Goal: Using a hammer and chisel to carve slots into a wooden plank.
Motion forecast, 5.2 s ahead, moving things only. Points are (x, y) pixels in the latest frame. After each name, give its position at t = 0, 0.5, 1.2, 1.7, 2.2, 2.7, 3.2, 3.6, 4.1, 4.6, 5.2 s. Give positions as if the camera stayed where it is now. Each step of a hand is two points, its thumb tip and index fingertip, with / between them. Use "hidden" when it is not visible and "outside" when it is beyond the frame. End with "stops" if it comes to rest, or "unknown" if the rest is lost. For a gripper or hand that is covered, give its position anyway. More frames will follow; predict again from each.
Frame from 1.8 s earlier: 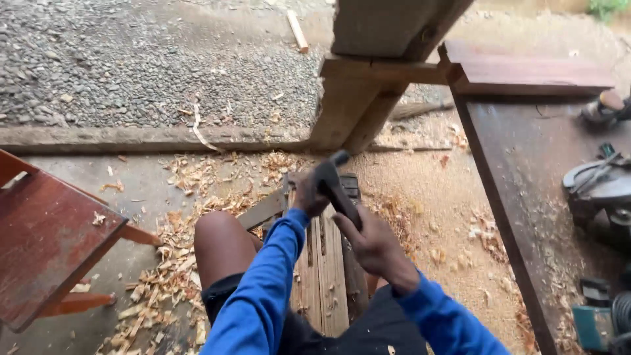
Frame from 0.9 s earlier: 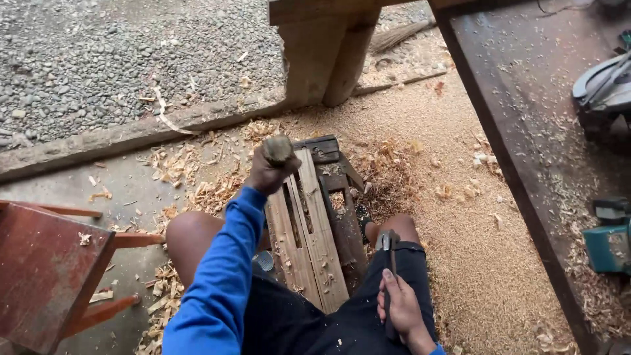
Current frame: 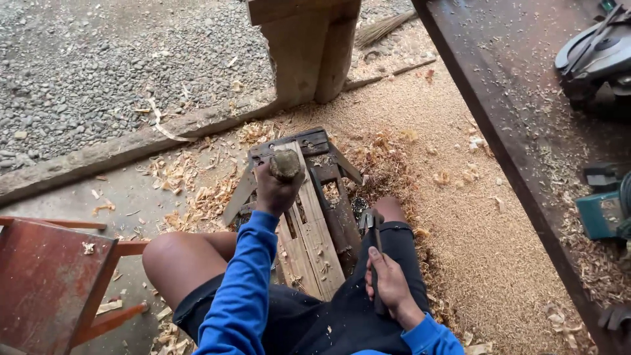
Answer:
black claw hammer: (376, 249) (377, 248) (376, 251) (378, 246) (385, 247) (388, 250) (384, 241) (336, 175) (287, 145) (288, 125) (327, 193)
chisel with thick, mushroomed wooden handle: (285, 170) (295, 164) (280, 165) (275, 186) (256, 176) (248, 162) (263, 158) (260, 165) (262, 156) (271, 156) (264, 172)
left hand: (304, 170)/(298, 167) (318, 169)/(309, 170) (301, 164)/(293, 166) (299, 188)/(287, 183) (281, 172)/(266, 163) (270, 150)/(259, 145) (284, 154)/(270, 149) (279, 161)/(253, 152) (283, 153)/(266, 147) (290, 158)/(282, 146) (284, 170)/(272, 165)
right hand: (374, 249)/(369, 267) (375, 247)/(370, 265) (375, 247)/(369, 266) (376, 247)/(372, 265) (384, 245)/(379, 263) (388, 246)/(385, 265) (383, 239)/(381, 256) (339, 196)/(339, 206) (290, 188)/(298, 185) (282, 185)/(293, 164) (330, 219)/(341, 226)

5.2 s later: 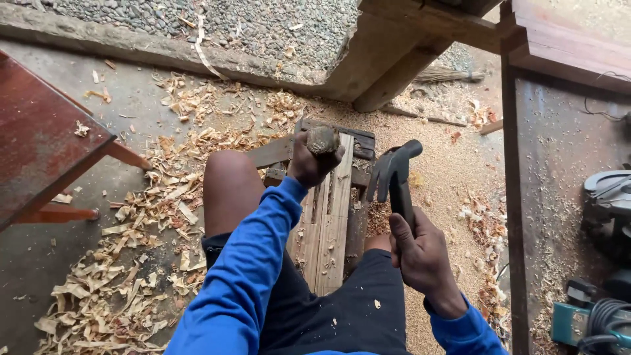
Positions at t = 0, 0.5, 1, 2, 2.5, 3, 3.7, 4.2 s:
black claw hammer: (398, 192) (349, 157) (365, 164) (398, 242) (370, 200) (401, 259) (390, 214) (361, 204)
chisel with thick, mushroomed wooden handle: (321, 144) (321, 153) (333, 150) (325, 170) (327, 177) (358, 194) (328, 179) (328, 181)
left hand: (342, 151)/(332, 141) (345, 157)/(341, 145) (353, 159)/(346, 154) (347, 172)/(335, 162) (345, 178)/(344, 167) (372, 207)/(369, 195) (348, 185)/(342, 177) (354, 188)/(348, 172)
right hand: (395, 216)/(392, 226) (364, 181)/(376, 169) (367, 193)/(376, 187) (400, 260)/(390, 268) (371, 228)/(374, 227) (399, 265)/(390, 277) (375, 237)/(382, 227) (363, 232)/(376, 229)

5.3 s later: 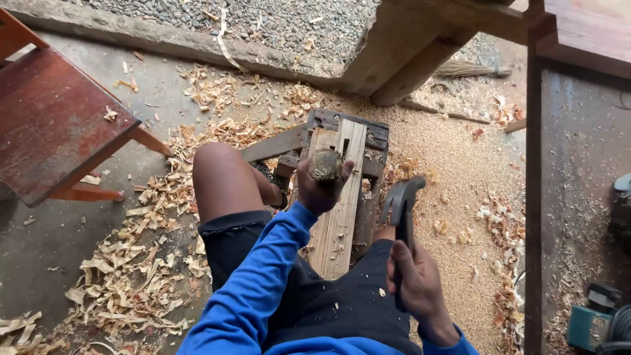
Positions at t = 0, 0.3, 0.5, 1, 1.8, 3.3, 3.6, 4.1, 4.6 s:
black claw hammer: (403, 229) (466, 191) (438, 198) (376, 197) (411, 276) hidden (487, 289) (402, 263) (425, 197)
chisel with thick, mushroomed wooden handle: (325, 170) (341, 167) (347, 170) (341, 166) (327, 168) hidden (585, 290) stops
narrow chisel with dark wooden handle: hidden hidden hidden hidden hidden (357, 226) (355, 148) (338, 119) (344, 132)
left hand: (351, 164)/(339, 168) (358, 170)/(350, 166) (361, 175)/(355, 170) (357, 172)/(353, 163) (363, 175)/(353, 172) (359, 234)/(364, 228) (382, 159)/(375, 156) (359, 119)/(352, 116) (364, 132)/(359, 131)
right hand: (400, 245)/(393, 257) (445, 229)/(430, 225) (397, 234)/(403, 222) (379, 226)/(391, 226) (408, 286)/(401, 301) unknown

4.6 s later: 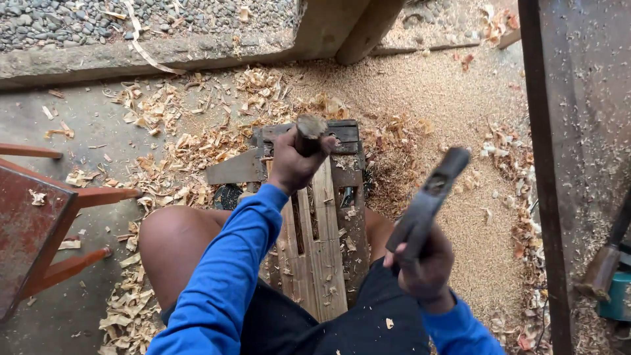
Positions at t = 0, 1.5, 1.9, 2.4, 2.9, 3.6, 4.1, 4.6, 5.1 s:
black claw hammer: (422, 219) (378, 46) (352, 69) (359, 69) (389, 152) (438, 103) (382, 60) (357, 69) (325, 138)
narrow chisel with dark wooden handle: (307, 143) (303, 144) (302, 163) (305, 170) (301, 168) (299, 143) (300, 150) (304, 154) (311, 159)
left hand: (332, 140)/(326, 133) (321, 143)/(316, 151) (322, 156)/(317, 163) (324, 166)/(315, 169) (321, 152)/(316, 156) (320, 129)/(315, 136) (320, 138)/(314, 145) (319, 142)/(318, 146) (328, 153)/(322, 146)
right hand: (411, 240)/(402, 222) (355, 53)/(363, 68) (348, 85)/(363, 99) (342, 93)/(351, 102) (382, 166)/(387, 179) (425, 125)/(415, 130) (341, 73)/(343, 81) (345, 94)/(352, 104) (330, 145)/(338, 140)

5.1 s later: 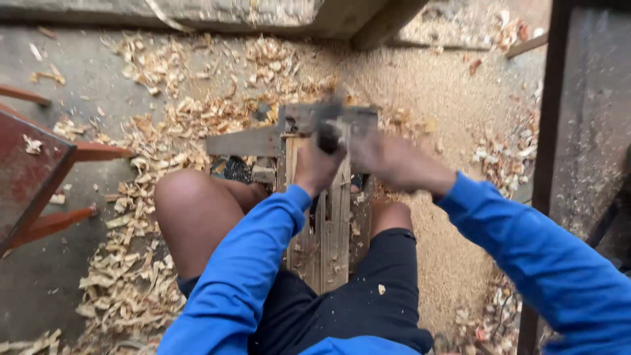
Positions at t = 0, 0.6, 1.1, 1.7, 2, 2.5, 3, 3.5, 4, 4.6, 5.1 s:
black claw hammer: (350, 133) (432, 163) (457, 61) (344, 107) (397, 22) (360, 69) (391, 71) (353, 80) outside (359, 113) (339, 110)
narrow chisel with dark wooden handle: (325, 150) (320, 122) (325, 122) (321, 120) (317, 113) (319, 111) (316, 122) (320, 118) (322, 112) (325, 188) (316, 122)
left hand: (344, 146)/(338, 139) (345, 108)/(337, 110) (347, 108)/(337, 104) (337, 105)/(330, 111) (335, 102)/(330, 113) (338, 103)/(333, 112) (343, 107)/(333, 117) (338, 105)/(329, 115) (340, 104)/(334, 116) (341, 199)/(331, 200) (338, 120)/(335, 129)
right hand: (356, 141)/(361, 136) (428, 174)/(418, 185) (418, 91)/(414, 89) (343, 112)/(358, 121) (383, 45)/(371, 54) (365, 58)/(376, 71) (392, 85)/(391, 96) (351, 80)/(375, 95) (379, 27)/(394, 38) (361, 133)/(368, 144) (356, 106)/(365, 96)

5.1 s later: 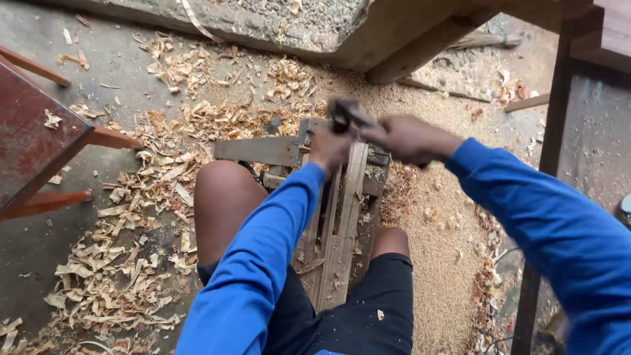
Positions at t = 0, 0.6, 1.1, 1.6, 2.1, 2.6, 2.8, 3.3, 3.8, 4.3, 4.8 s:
black claw hammer: (363, 123) (433, 168) (405, 284) (398, 281) (395, 276) (394, 279) (403, 289) (338, 311) (334, 342) (353, 323) (324, 282)
narrow chisel with dark wooden handle: (337, 133) (326, 149) (300, 220) (279, 198) (333, 268) (327, 255) (327, 249) (325, 248) (327, 247) (330, 247) (329, 233)
left hand: (358, 133)/(354, 142) (357, 155)/(346, 154) (316, 235)/(318, 223) (310, 193)/(303, 184) (339, 296)/(351, 293) (329, 282)/(337, 273) (328, 274)/(336, 269) (328, 267)/(337, 268) (331, 269)/(336, 266) (333, 261)/(338, 261) (330, 249)/(336, 249)
right hand: (380, 121)/(387, 114) (429, 177)/(417, 185) (396, 283)/(393, 291) (392, 277)/(386, 283) (390, 274)/(384, 281) (390, 278)/(382, 286) (394, 308)/(394, 294) (354, 323)/(362, 312) (345, 347)/(354, 336) (352, 322)/(358, 317) (344, 285)/(350, 277)

